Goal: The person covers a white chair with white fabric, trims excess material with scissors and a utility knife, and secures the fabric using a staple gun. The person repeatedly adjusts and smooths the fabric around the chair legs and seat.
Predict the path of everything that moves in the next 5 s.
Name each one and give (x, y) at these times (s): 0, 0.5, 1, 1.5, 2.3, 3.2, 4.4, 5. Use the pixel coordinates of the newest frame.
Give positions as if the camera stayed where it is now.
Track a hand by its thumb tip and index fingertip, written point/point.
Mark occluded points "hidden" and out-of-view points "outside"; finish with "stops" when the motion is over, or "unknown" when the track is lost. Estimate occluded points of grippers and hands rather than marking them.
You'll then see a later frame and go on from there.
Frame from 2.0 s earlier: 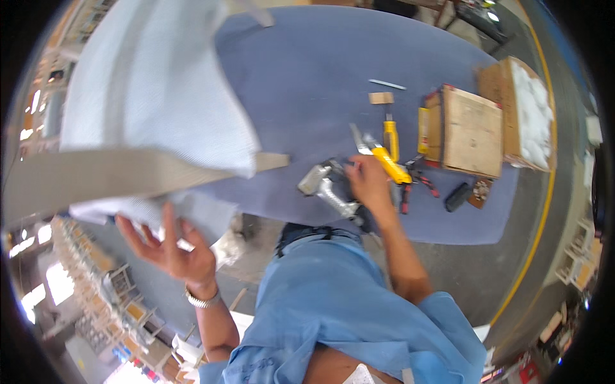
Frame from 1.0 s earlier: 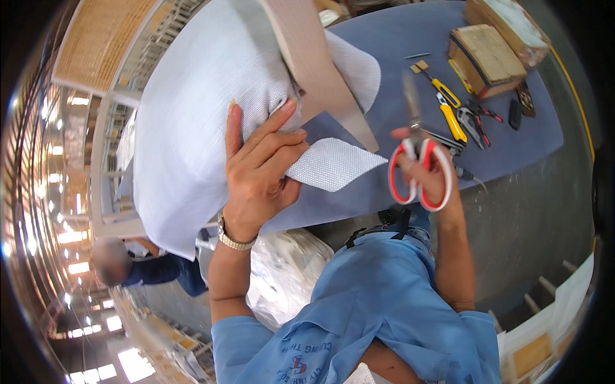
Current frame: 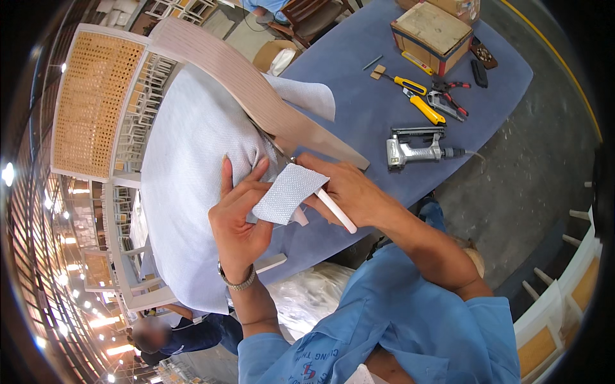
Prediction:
red and white handled scissors: (309, 182) (304, 183) (321, 186) (426, 114) (424, 183) (372, 196) (344, 198) (323, 187)
white upholstery fabric: (197, 168) (196, 169) (192, 166) (207, 166) (217, 192) (228, 189) (216, 187) (206, 184)
left hand: (277, 201)/(280, 190) (276, 208)/(277, 196) (286, 209)/(288, 204) (385, 245)/(381, 218) (329, 169)/(311, 155) (337, 173)/(325, 163) (324, 192)/(316, 183) (315, 202)/(307, 187)
right hand: (295, 198)/(297, 174) (286, 192)/(291, 183) (310, 201)/(307, 183) (421, 123)/(426, 107) (414, 201)/(413, 182) (367, 214)/(359, 189) (334, 221)/(339, 199) (311, 208)/(320, 188)

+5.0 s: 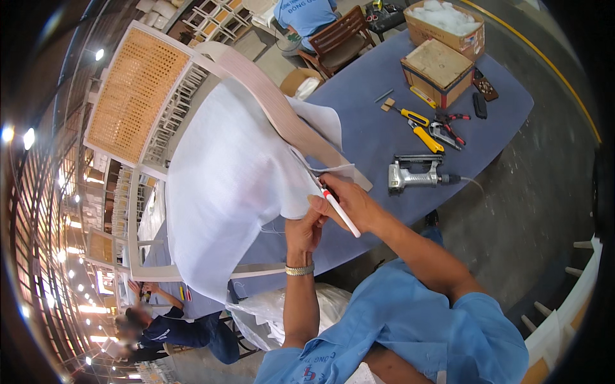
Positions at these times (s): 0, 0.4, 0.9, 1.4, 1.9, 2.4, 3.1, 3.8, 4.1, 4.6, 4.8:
red and white handled scissors: (324, 190) (317, 184) (310, 182) (311, 178) (308, 175) (428, 184) (430, 146) stops
white upholstery fabric: (231, 178) (229, 173) (228, 174) (227, 173) (229, 171) (244, 173) (242, 185) stops
small white fabric scrap: hidden (317, 155) (317, 155) (317, 155) (317, 155) (317, 155) (400, 251) (349, 317) hidden hidden hidden
left hand: (317, 203)/(313, 192) (317, 208)/(311, 193) (314, 213)/(308, 195) (315, 215)/(308, 195) (313, 211)/(306, 195) (333, 182)/(328, 173) (410, 257)/(405, 258) (363, 308)/(359, 310) (283, 332)/(271, 329) (286, 290)/(283, 286) (302, 289)/(310, 284)
right hand: (312, 203)/(322, 191) (301, 194)/(319, 191) (295, 187)/(309, 185) (307, 179)/(316, 200) (295, 178)/(310, 191) (414, 198)/(419, 176) (476, 235)/(457, 267) (353, 316)/(350, 315) (333, 253)/(332, 251) (336, 232)/(336, 227) (372, 241)/(371, 237)

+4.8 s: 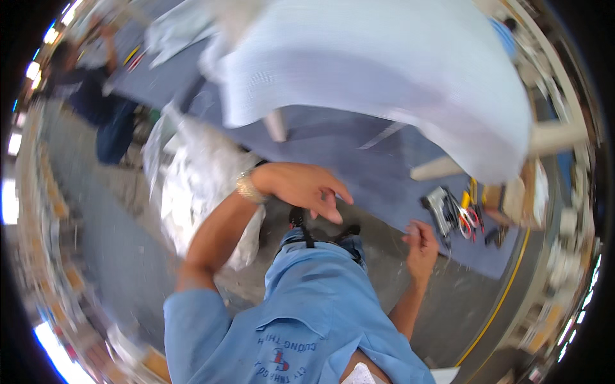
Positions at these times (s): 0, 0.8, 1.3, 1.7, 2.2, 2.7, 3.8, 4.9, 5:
white upholstery fabric: (389, 67) (383, 34) (375, 24) (385, 22) (395, 22) (396, 17) (365, 50) (356, 23) (363, 28)
left hand: (326, 200)/(330, 200) (390, 177)/(389, 171) (505, 117)/(509, 88) (500, 126)/(517, 95) (498, 129)/(521, 100) (495, 125)/(521, 99) (498, 114)/(511, 104) (561, 155)/(547, 120) (566, 172)/(549, 139)
right hand: (413, 226)/(411, 220) (484, 160)/(486, 142) (480, 151)/(469, 144) (487, 142)/(480, 142) (487, 154)/(502, 148) (483, 141)/(496, 142) (468, 144)/(464, 136) (467, 149)/(459, 150) (472, 156)/(464, 156)

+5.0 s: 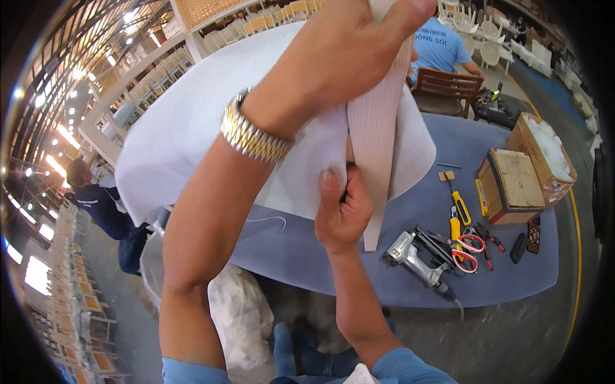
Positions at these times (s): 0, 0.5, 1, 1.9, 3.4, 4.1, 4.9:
white upholstery fabric: (221, 120) (259, 155) (257, 169) (282, 172) (305, 157) (290, 129) (200, 154)
left hand: (435, 18)/(400, 37) outside (327, 108)/(320, 52) (337, 135)/(329, 63) (319, 174)/(307, 67) (321, 152)/(329, 74) (345, 171)/(326, 87)
right hand: (320, 172)/(324, 180) (326, 159)/(327, 179) (323, 165)/(323, 175) (310, 193)/(322, 169) (326, 178)/(317, 168) (312, 142)/(316, 129) (400, 207)/(378, 190)

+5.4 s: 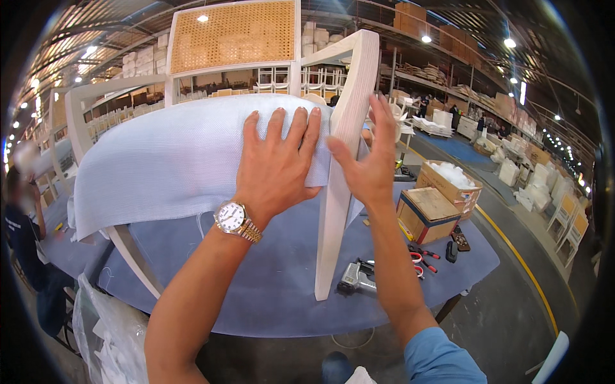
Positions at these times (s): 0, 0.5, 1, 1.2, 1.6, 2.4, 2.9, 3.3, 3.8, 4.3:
silver pneumatic staple gun: (358, 279) (358, 279) (365, 272) (388, 265) (295, 277) (287, 244) (283, 243) (272, 238) (271, 224) (280, 250)
white upholstery fabric: (197, 158) (197, 158) (181, 151) (170, 152) (146, 147) (141, 157) (144, 156) (173, 173) (203, 166) (197, 178)
left hand: (312, 183)/(316, 110) (314, 182)/(325, 113) (308, 183)/(320, 114) (301, 184)/(317, 116) (290, 180)/(322, 114) (289, 170)/(327, 115) (286, 174)/(327, 114) (323, 177)/(330, 111) (326, 173)/(325, 118) (313, 181)/(328, 109)
right hand: (332, 145)/(380, 103) (348, 235)/(374, 196) (370, 283)/(371, 267) (378, 279)/(379, 267) (315, 284)/(294, 258) (313, 237)/(311, 214) (311, 236)/(302, 217) (302, 235)/(299, 210) (292, 228)/(293, 206) (307, 243)/(295, 222)

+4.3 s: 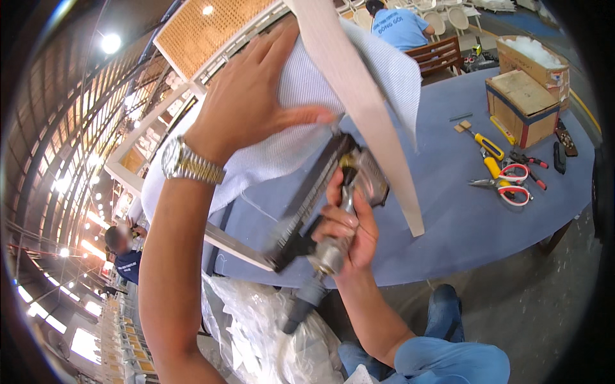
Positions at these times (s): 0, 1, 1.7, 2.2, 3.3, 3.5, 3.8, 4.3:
silver pneumatic staple gun: (332, 206) (321, 194) (504, 231) (477, 201) stops
white wooden chair with cane back: (259, 106) (259, 106) (259, 106) (259, 106) (234, 121) (228, 132) (254, 158) (236, 151)
white upholstery fabric: (259, 149) (208, 149) (254, 115) stops
left hand: (327, 118)/(296, 28) (299, 119)/(273, 51) (300, 98)/(278, 47) (305, 80)/(280, 43) (416, 352)/(414, 352) (412, 348)/(412, 347) (405, 352)/(406, 352) (401, 348)/(403, 346)
right hand: (359, 191)/(339, 168) (351, 173)/(329, 159) (499, 241)/(499, 222) (454, 183)/(459, 156) (384, 120)/(400, 90) (385, 120)/(402, 94) (400, 118)/(415, 99) (396, 121)/(416, 96)

